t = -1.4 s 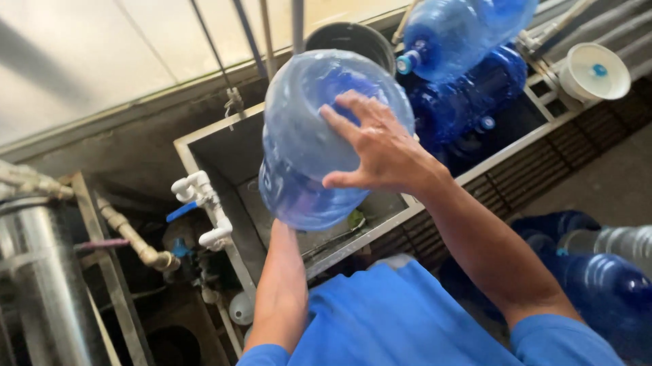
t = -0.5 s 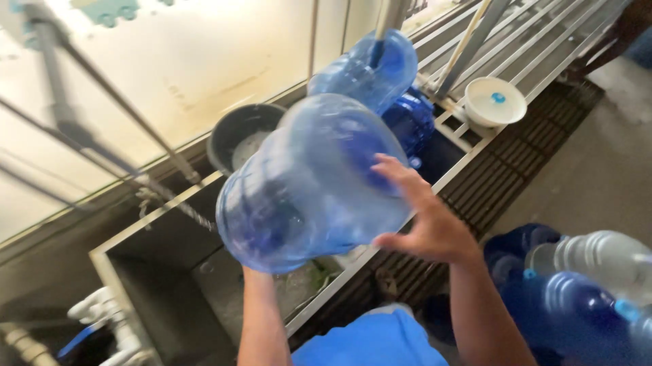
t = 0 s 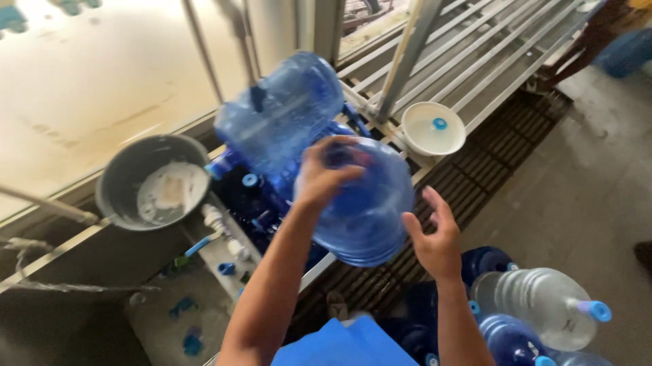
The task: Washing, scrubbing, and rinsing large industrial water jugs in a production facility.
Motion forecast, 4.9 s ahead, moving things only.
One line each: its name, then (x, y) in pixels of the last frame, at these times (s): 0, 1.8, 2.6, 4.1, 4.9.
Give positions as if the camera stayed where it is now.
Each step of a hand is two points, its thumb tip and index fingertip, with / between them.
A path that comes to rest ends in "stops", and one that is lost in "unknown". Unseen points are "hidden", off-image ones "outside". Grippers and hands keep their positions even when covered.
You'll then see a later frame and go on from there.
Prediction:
light blue water jug: (357, 198) (443, 67) (436, 61) stops
light blue water jug with white label: (280, 112) (280, 107) (291, 111) (118, 263) (125, 275)
light blue jug cap: (214, 171) hidden (251, 153) outside (1, 192)
left hand: (369, 177)/(359, 140) (240, 156)/(232, 149) (267, 157)/(257, 156) (12, 179)/outside outside
right hand: (403, 214)/(428, 189) (453, 40)/(462, 45) (354, 150)/(350, 154) (233, 240)/(241, 233) (6, 200)/(31, 214)

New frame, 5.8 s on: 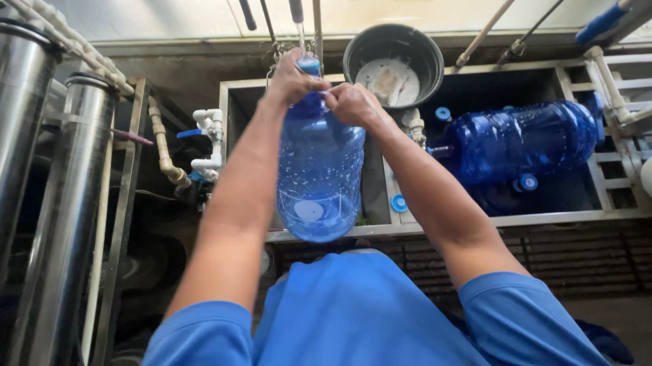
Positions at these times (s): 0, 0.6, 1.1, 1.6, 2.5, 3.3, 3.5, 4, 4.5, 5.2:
light blue water jug with white label: (319, 158) (314, 146) (308, 148) (318, 159) (350, 161) (332, 223) (349, 193) (359, 127) (354, 109) (350, 130)
light blue jug cap: (309, 65) (309, 54) (304, 60) (295, 78) (476, 118) outside outside hidden hidden hidden
small black cap-prying tool: (326, 91) (325, 82) hidden hidden hidden outside (641, 176) (444, 201) (458, 212) (458, 212)
left hand: (328, 86)/(314, 63) (308, 97)/(316, 55) (281, 75)/(312, 43) (333, 103)/(307, 44) (350, 72)/(344, 74) (314, 146)/(292, 154) (334, 121)/(321, 120) (340, 69)/(332, 62) (323, 52)/(307, 43) (335, 92)/(322, 73)
right hand: (330, 98)/(331, 106) (333, 84)/(341, 94) (326, 91)/(328, 103) (310, 75)/(342, 109) (431, 145)/(430, 149) outside (580, 185)/(593, 176) (440, 213)/(438, 193) (417, 161)/(400, 169) (399, 153)/(390, 145)

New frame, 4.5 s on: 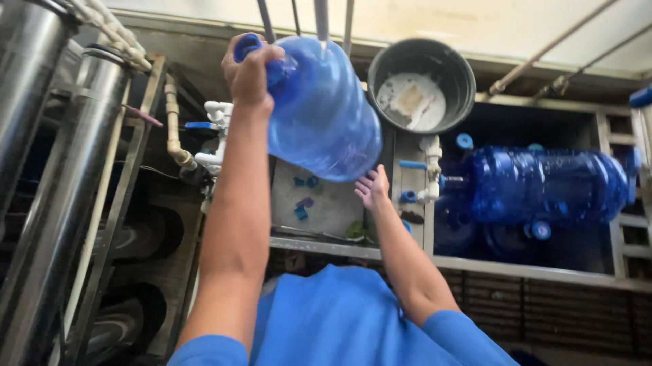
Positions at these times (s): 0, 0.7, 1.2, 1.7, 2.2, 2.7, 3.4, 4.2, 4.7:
light blue water jug with white label: (318, 110) (311, 131) (308, 125) (333, 177) (342, 186) (343, 149) (332, 151) (335, 169) (325, 158)
blue valve lever: (199, 126) (199, 126) (199, 126) (199, 126) (199, 126) (225, 107) (231, 121) (236, 127) (241, 128)
left hand: (276, 52)/(261, 42) (284, 94)/(272, 73) (176, 127)/(163, 116) (292, 175)/(314, 182) (315, 177)/(310, 181) (264, 132)/(249, 121) (262, 126)/(254, 130) (263, 126)/(256, 128) (264, 125)/(257, 126)
right hand: (384, 165)/(369, 171) (364, 156)/(359, 147) (380, 147)/(377, 125) (365, 195)/(379, 155) (365, 185)/(384, 178) (351, 139)/(355, 124) (336, 137)/(336, 123) (332, 158)/(335, 146) (331, 170)/(336, 153)

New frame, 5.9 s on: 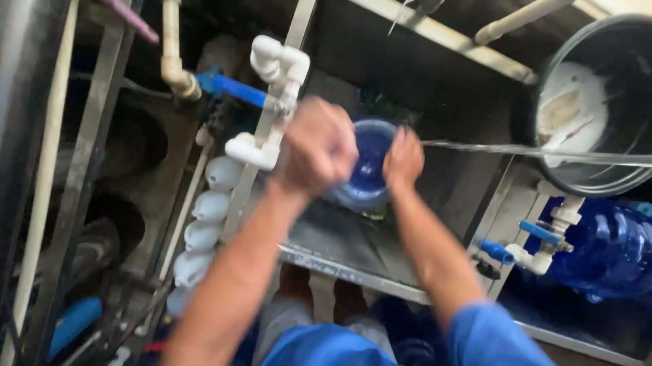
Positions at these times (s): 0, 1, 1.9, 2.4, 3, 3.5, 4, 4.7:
light blue water jug with white label: (367, 165) (369, 301) (414, 221) (415, 228) outside outside hidden outside
left hand: (351, 132)/(351, 154) (282, 238)/(296, 196) (312, 156)/(320, 159) (309, 175)/(317, 177) (423, 217)/(432, 217) outside outside outside
right hand: (397, 134)/(405, 128) (461, 277)/(458, 291) (482, 280)/(558, 204) outside/(534, 287) outside outside outside outside

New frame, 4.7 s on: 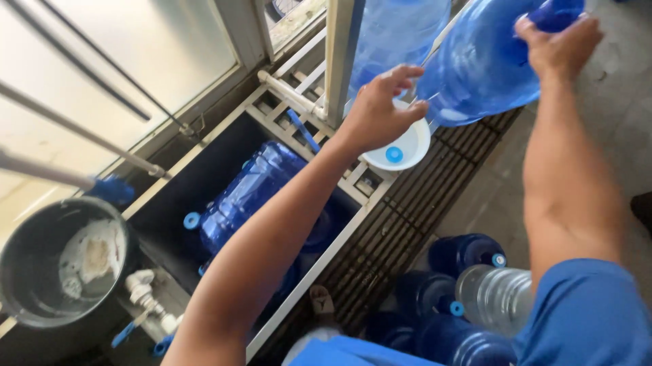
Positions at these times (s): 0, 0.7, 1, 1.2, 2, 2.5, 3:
light blue water jug with white label: (489, 61) (581, 5) (581, 5) (581, 5) hidden hidden hidden
dark blue water jug: (250, 195) (250, 195) (250, 195) (250, 195) (233, 143) (234, 150) (6, 319)
left hand: (424, 108)/(421, 71) (444, 73)/(443, 66) (451, 46)/(452, 39) (450, 38)/(454, 26) (174, 193)/(179, 206) (140, 181)/(140, 181) outside
right hand: (524, 19)/(563, 15) (540, 21)/outside (569, 10)/outside (487, 55)/(504, 50) (273, 102)/(286, 98) (312, 111)/(308, 120) (229, 246)/(222, 249)

